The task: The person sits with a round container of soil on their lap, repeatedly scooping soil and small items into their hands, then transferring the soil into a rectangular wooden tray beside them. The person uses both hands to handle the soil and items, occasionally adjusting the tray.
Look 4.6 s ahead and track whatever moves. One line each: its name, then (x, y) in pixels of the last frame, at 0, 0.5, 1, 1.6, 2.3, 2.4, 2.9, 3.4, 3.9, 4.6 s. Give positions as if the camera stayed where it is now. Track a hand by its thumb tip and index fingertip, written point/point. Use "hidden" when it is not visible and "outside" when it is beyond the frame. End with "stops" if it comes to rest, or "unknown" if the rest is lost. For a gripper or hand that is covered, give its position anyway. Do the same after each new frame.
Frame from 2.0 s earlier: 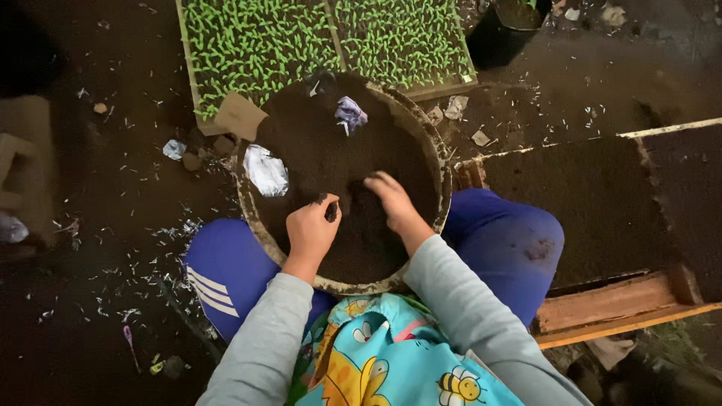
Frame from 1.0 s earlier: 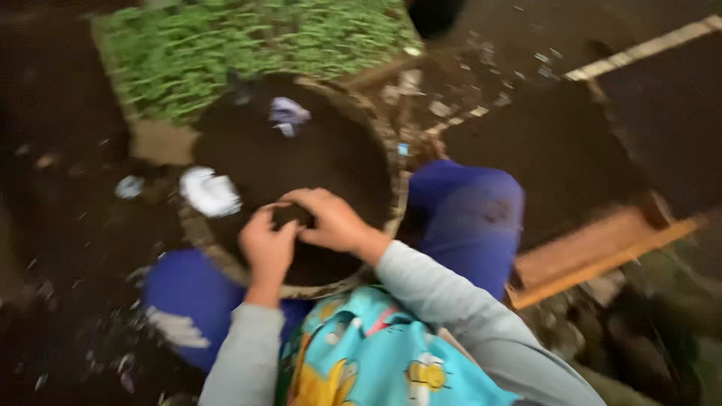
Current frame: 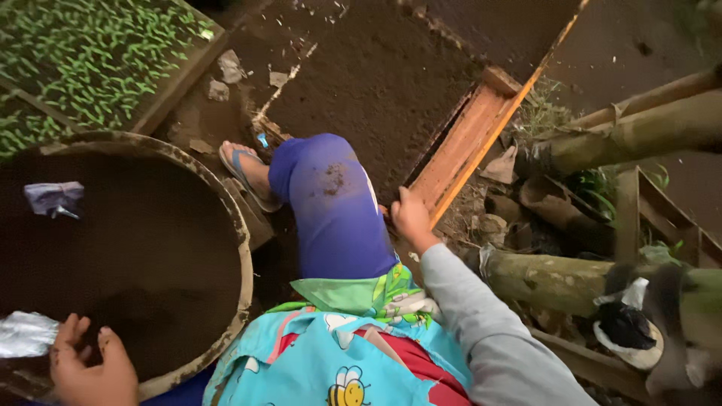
small plastic seedling bag: hidden hidden (79, 344) (141, 286) (133, 311) (137, 319) (141, 318) (142, 324) (130, 314) (122, 336)
left hand: (102, 335)/(74, 317) (71, 370)/(31, 353) (39, 397)/outside (152, 313)/(123, 301) (141, 311)/(140, 310) (141, 319)/(140, 316) (136, 323)/(138, 322) (125, 324)/(134, 322) (121, 317)/(108, 312) (97, 352)/(107, 351)
right hand: (398, 203)/(400, 193) (266, 206)/(236, 184) (114, 362)/(96, 348) (156, 278)/(148, 270) (142, 314)/(117, 308) (141, 316)/(115, 322) (158, 318)/(143, 312) (159, 328)/(146, 322) (173, 323)/(155, 304) (124, 263)/(100, 252)

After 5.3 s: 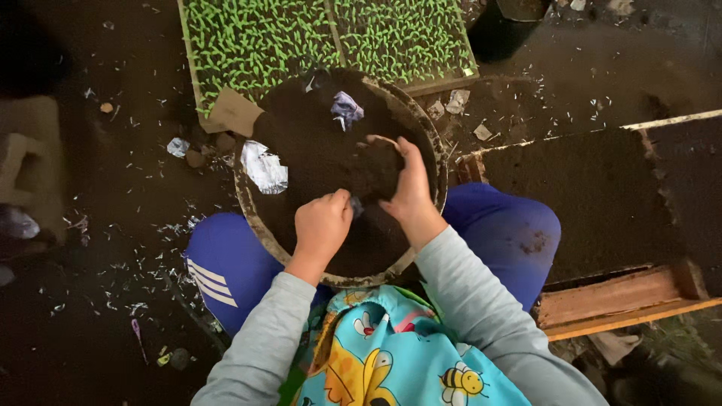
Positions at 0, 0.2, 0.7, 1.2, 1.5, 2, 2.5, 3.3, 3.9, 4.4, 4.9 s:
small plastic seedling bag: (354, 206) (353, 210) (342, 205) (339, 207) (335, 207) (338, 206) (541, 239) hidden hidden hidden hidden
small plastic seedling bag: hidden hidden hidden hidden hidden hidden hidden hidden (280, 181) (333, 223) (355, 192)
left hand: (343, 202)/(345, 203) (343, 208)/(343, 214) (341, 205)/(337, 203) (338, 206)/(338, 197) (337, 207)/(337, 199) (335, 211)/(336, 197) (314, 196)/(316, 187) (305, 216)/(308, 196) (268, 215)/(270, 194) (271, 213)/(272, 191) (347, 210)/(349, 202)
right hand: (395, 134)/(368, 132) (364, 144)/(344, 141) (350, 157)/(345, 160) (366, 189)/(368, 179) (366, 159)/(357, 157) (343, 222)/(336, 183) (520, 244)/(533, 218) (517, 303)/(522, 296) (300, 210)/(289, 185) (351, 246)/(340, 226) (359, 197)/(361, 197)

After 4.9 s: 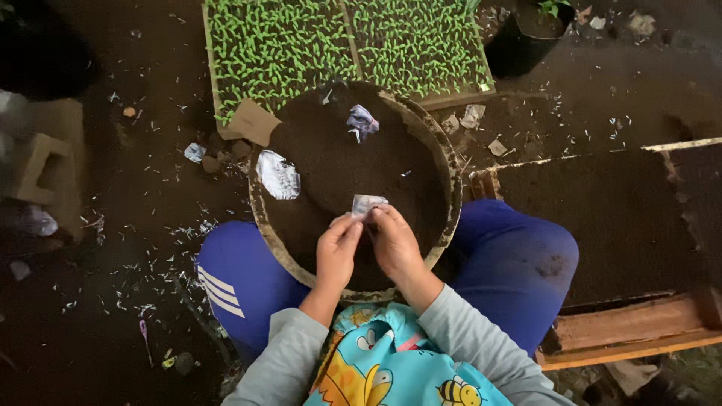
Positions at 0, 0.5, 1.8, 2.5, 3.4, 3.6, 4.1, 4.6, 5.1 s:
small plastic seedling bag: (368, 206) (360, 214) (351, 211) (364, 209) (347, 218) (348, 219) (356, 219) (360, 226) (357, 225)
left hand: (360, 224)/(361, 216) (360, 228)/(356, 227) (334, 210)/(332, 215) (359, 207)/(359, 206) (347, 212)/(348, 208) (349, 212)/(351, 208) (355, 216)/(358, 210) (359, 227)/(357, 226) (354, 222)/(357, 215)
right hand: (372, 211)/(374, 212) (369, 228)/(361, 220) (413, 223)/(434, 204) (406, 144)/(385, 134) (358, 196)/(365, 180) (369, 183)/(377, 182) (407, 160)/(392, 153) (363, 176)/(369, 182) (370, 212)/(374, 202)

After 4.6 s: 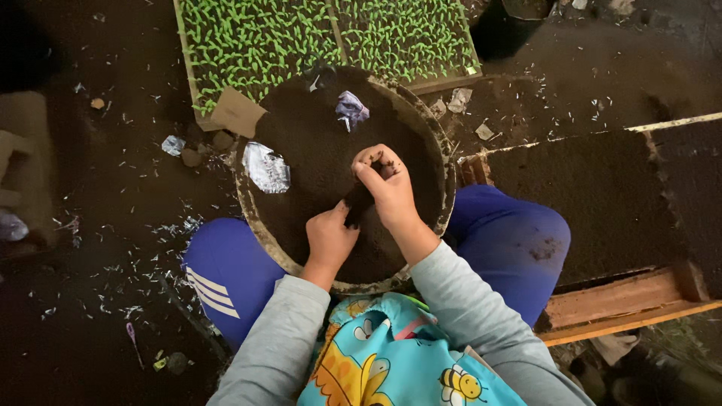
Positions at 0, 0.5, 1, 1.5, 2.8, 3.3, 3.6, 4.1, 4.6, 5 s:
small plastic seedling bag: (352, 217) (348, 215) (341, 210) (351, 208) (527, 313) hidden hidden hidden hidden hidden
small plastic seedling bag: hidden hidden hidden hidden (279, 199) (371, 237) (346, 253) (328, 243) (359, 232) (364, 234)
left hand: (351, 217)/(348, 217) (345, 212)/(348, 205) (343, 213)/(342, 203) (341, 206)/(343, 197) (270, 193)/(273, 188) (368, 222)/(377, 214) (346, 226)/(350, 217) (309, 216)/(308, 200) (349, 228)/(351, 227) (351, 232)/(352, 230)
right hand: (354, 165)/(361, 170) (361, 201)/(364, 190) (360, 178)/(362, 173) (349, 226)/(343, 195) (541, 302)/(545, 291) (390, 229)/(390, 191) (364, 226)/(366, 226) (333, 248)/(329, 224) (362, 231)/(365, 213) (365, 238)/(363, 230)

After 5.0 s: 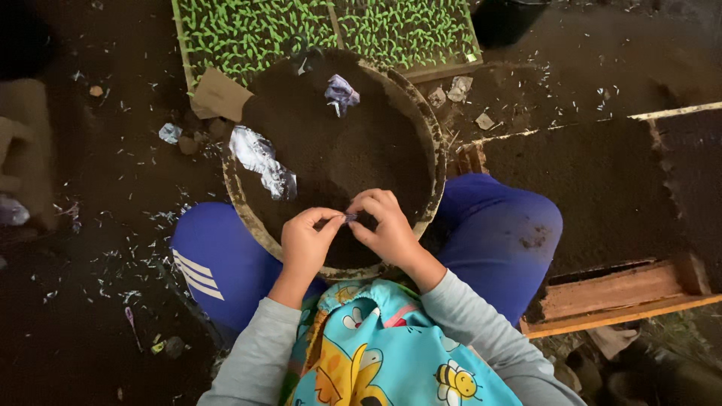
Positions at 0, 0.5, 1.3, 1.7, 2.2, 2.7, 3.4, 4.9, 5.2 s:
small plastic seedling bag: (350, 218) (343, 224) (319, 202) (329, 204) (357, 204) (346, 207) (339, 207) (545, 304) hidden
small plastic seedling bag: hidden hidden hidden hidden hidden hidden hidden (283, 197) (328, 195)
left hand: (338, 216)/(340, 214) (337, 215)/(338, 214) (305, 199)/(304, 199) (317, 199)/(318, 192) (344, 196)/(345, 196) (344, 202)/(341, 211) (337, 201)/(338, 201) (290, 199)/(285, 184) (323, 199)/(317, 177)
right hand: (351, 222)/(349, 214) (346, 232)/(345, 221) (333, 166)/(317, 148) (322, 165)/(322, 160) (380, 122)/(364, 130) (348, 158)/(348, 161) (370, 161)/(362, 157) (543, 314)/(548, 297) (548, 298)/(560, 289)

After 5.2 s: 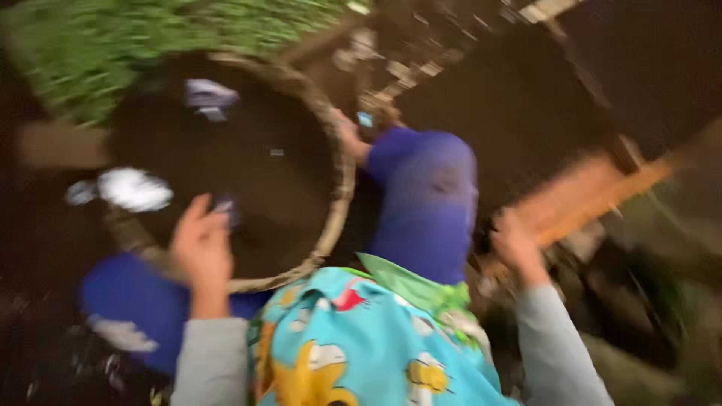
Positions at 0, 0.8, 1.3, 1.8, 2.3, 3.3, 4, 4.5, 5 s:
small plastic seedling bag: (224, 212) (227, 214) (233, 222) (242, 229) (227, 216) (251, 221) (234, 233) (232, 227) (233, 223)
small folded plastic bag: hidden (195, 232) (166, 228) stops
left hand: (222, 218)/(202, 199) (210, 226)/(177, 201) (233, 220)/(234, 220) (233, 227)/(236, 225) (217, 225)/(214, 213) (243, 224)/(236, 225) (231, 226)/(230, 220) stops
right hand: (491, 228)/(501, 215) (232, 208)/(231, 205) (233, 227)/(227, 223) (254, 247)/(246, 233) (254, 261)/(237, 219) (228, 153)/(209, 148) (246, 168)/(241, 150) (239, 157)/(227, 158) (242, 243)/(218, 201)

